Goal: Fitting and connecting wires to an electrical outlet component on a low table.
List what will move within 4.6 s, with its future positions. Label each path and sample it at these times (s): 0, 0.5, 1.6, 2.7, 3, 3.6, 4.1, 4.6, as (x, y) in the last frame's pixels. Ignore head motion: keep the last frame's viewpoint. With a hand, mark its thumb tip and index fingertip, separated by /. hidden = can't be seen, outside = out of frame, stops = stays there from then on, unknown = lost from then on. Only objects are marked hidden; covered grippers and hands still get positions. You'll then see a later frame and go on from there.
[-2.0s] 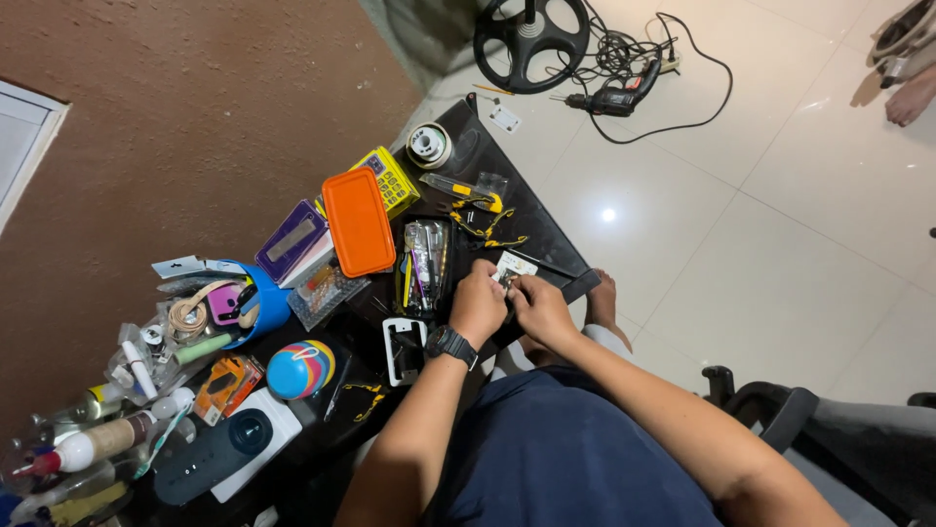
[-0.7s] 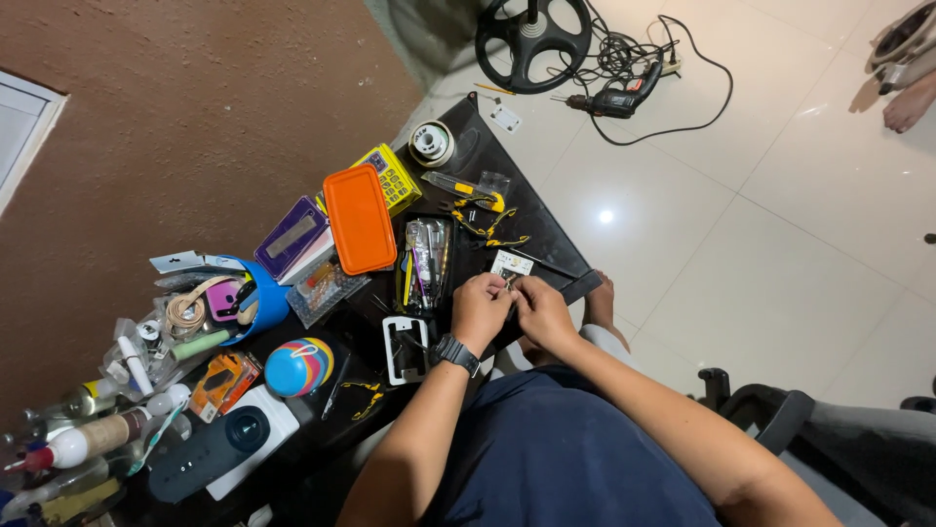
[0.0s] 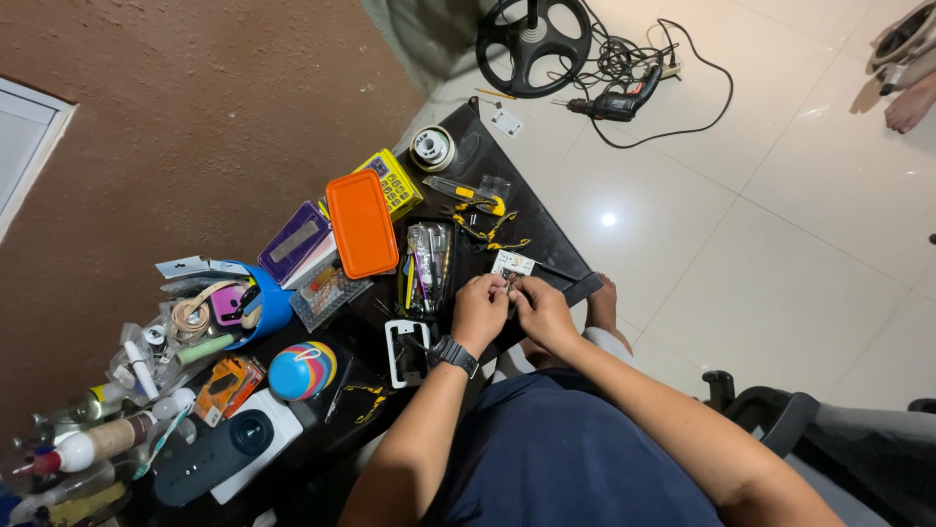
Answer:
right hand: (511, 293)/(512, 294) (512, 291)/(511, 293) (515, 286)/(509, 279) (518, 291)/(516, 286) (517, 297)/(517, 273) (520, 291)/(521, 283) (518, 282)/(520, 281) (517, 288)/(514, 275)

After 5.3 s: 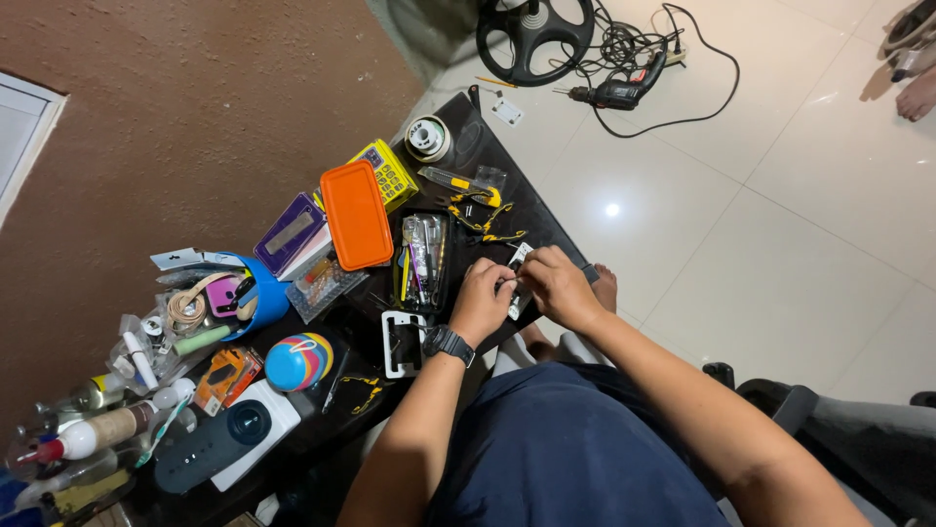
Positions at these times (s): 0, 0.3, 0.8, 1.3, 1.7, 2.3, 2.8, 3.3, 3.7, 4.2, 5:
white electrical outlet component with wires: (519, 278) (519, 285) (516, 280) (515, 286) (517, 290) (514, 297) (508, 304) (509, 289) (507, 277) (504, 279) (503, 290)
yellow and black pliers: (462, 208) (462, 208) (462, 208) (462, 208) (462, 208) (462, 208) (462, 208) (462, 208) (462, 208) (484, 222) (523, 249)
left hand: (512, 286)/(511, 279) (511, 289)/(512, 285) (516, 292)/(515, 292) (507, 291)/(507, 290) (507, 289)/(508, 287) (511, 292)/(511, 290) (508, 302)/(508, 302) (501, 293)/(500, 292) (499, 283)/(498, 282) (499, 289)/(499, 287) (495, 297)/(497, 294)
right hand: (522, 277)/(520, 275) (531, 289)/(520, 280) (522, 291)/(524, 287) (540, 288)/(532, 281) (522, 285)/(516, 280) (518, 288)/(518, 284) (517, 294)/(519, 303) (540, 252)/(534, 255) (519, 234)/(513, 229) (484, 234)/(474, 206) (525, 273)/(514, 256)

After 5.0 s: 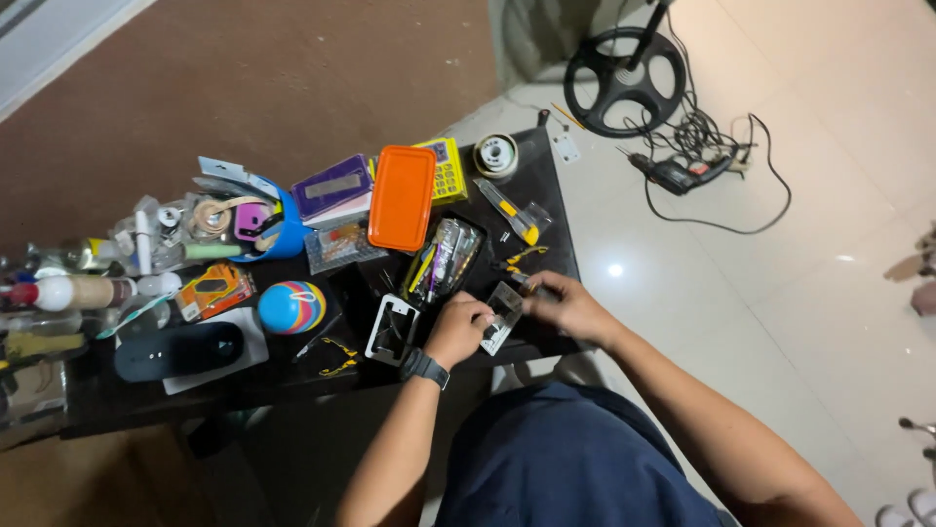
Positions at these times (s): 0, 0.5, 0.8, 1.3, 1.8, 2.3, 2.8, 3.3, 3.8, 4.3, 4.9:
white electrical outlet component with wires: (500, 316) (498, 321) (499, 319) (499, 330) (503, 328) (510, 312) (511, 302) (509, 302) (507, 294) stops
yellow and black pliers: (538, 291) (520, 307) (518, 305) (516, 308) (526, 303) (528, 313) (525, 303) (522, 299) (527, 294) (543, 292) (542, 292)
left hand: (490, 320)/(493, 317) (496, 318)/(499, 316) (496, 314)/(499, 313) (501, 317)/(500, 317) (504, 327)/(503, 326) (498, 311)/(499, 310) (503, 298)/(506, 299) (498, 290)/(502, 291) (503, 283)/(507, 284) (505, 275)/(504, 280) (503, 270)/(502, 276)
right hand: (529, 313)/(526, 293) (507, 327)/(510, 300) (503, 327)/(511, 295) (503, 325)/(506, 304) (521, 316)/(522, 304) (535, 328)/(540, 300) (529, 313)/(532, 283) (527, 309)/(529, 279) (530, 308)/(534, 283) (532, 290)/(542, 292) (528, 279)/(533, 284)

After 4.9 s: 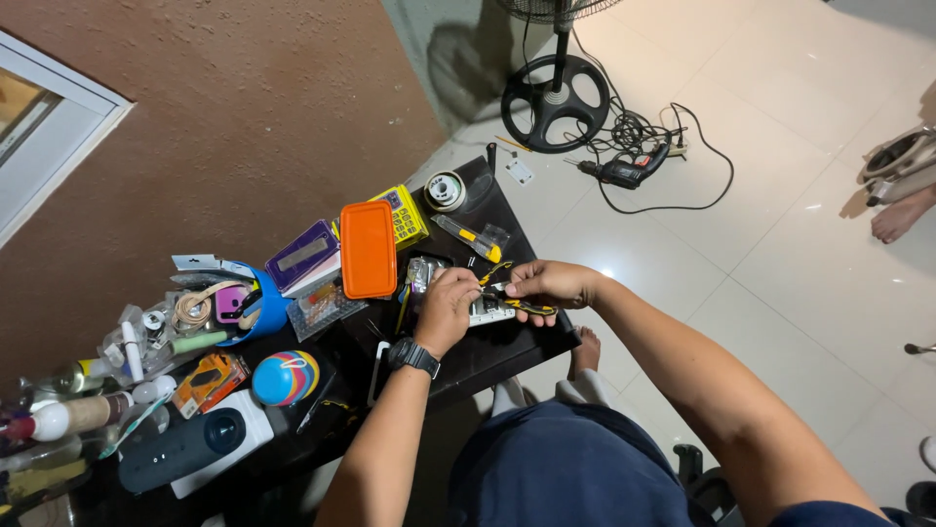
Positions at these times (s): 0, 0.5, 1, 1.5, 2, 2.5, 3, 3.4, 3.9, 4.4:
yellow and black pliers: (524, 302) (506, 282) (503, 285) (502, 287) (501, 286) (509, 285) stops
right hand: (507, 292)/(513, 296) (517, 295)/(512, 259) (508, 294)/(502, 266) (510, 294)/(502, 269) (511, 295)/(502, 268) (512, 283)/(522, 291) (518, 295)/(529, 300) (517, 301)/(516, 275) stops

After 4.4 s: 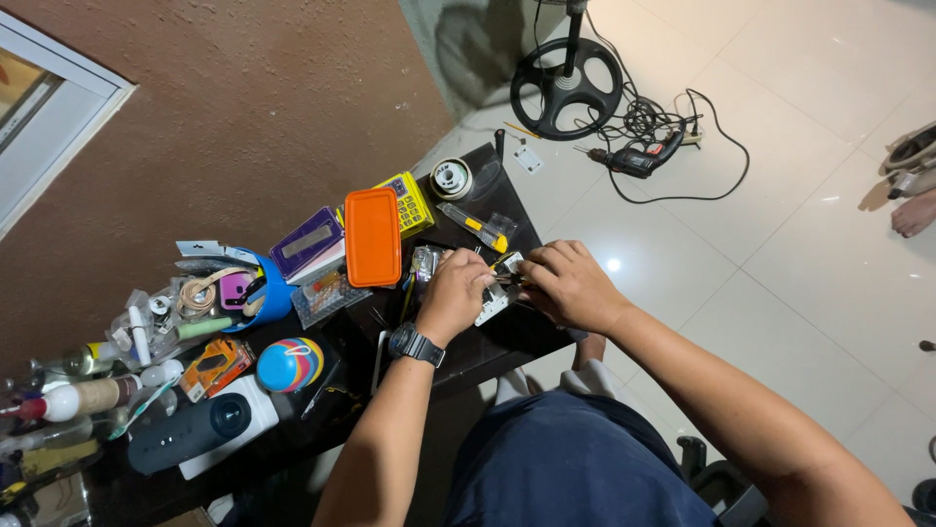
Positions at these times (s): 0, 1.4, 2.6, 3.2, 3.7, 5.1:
yellow and black pliers: (515, 280) (515, 276) (539, 280) (513, 273) (511, 270) (504, 292)
left hand: (493, 280)/(493, 281) (492, 277)/(492, 278) (501, 272)/(500, 275) (486, 283)/(485, 284) (493, 289)/(491, 292) (478, 294)/(481, 296)
right hand: (518, 288)/(520, 265) (521, 288)/(523, 264) (539, 255)/(536, 274) (504, 300)/(502, 257) (500, 294)/(497, 276) (510, 303)/(508, 276)

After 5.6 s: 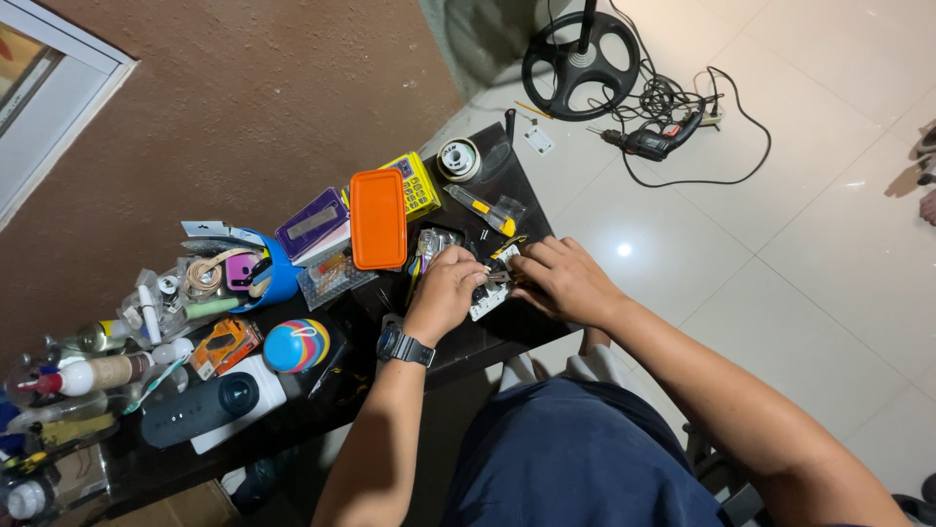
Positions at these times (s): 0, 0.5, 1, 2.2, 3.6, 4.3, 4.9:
white electrical outlet component with wires: (491, 290) (494, 290) (500, 296) (491, 301) (500, 306) (482, 317) (480, 300)
yellow and black pliers: (507, 278) (512, 277) (528, 281) (509, 283) (534, 296) (500, 289) (524, 256)
left hand: (484, 277)/(486, 278) (487, 274)/(489, 274) (489, 272)/(490, 278) (485, 283)/(487, 288) (490, 282)/(488, 288) (480, 295)/(485, 299) (466, 296)/(468, 298)
right hand: (515, 289)/(512, 261) (517, 290)/(517, 262) (520, 271)/(531, 283) (513, 292)/(514, 268) (525, 277)/(522, 291) (493, 310)/(490, 282) (516, 277)/(520, 264)

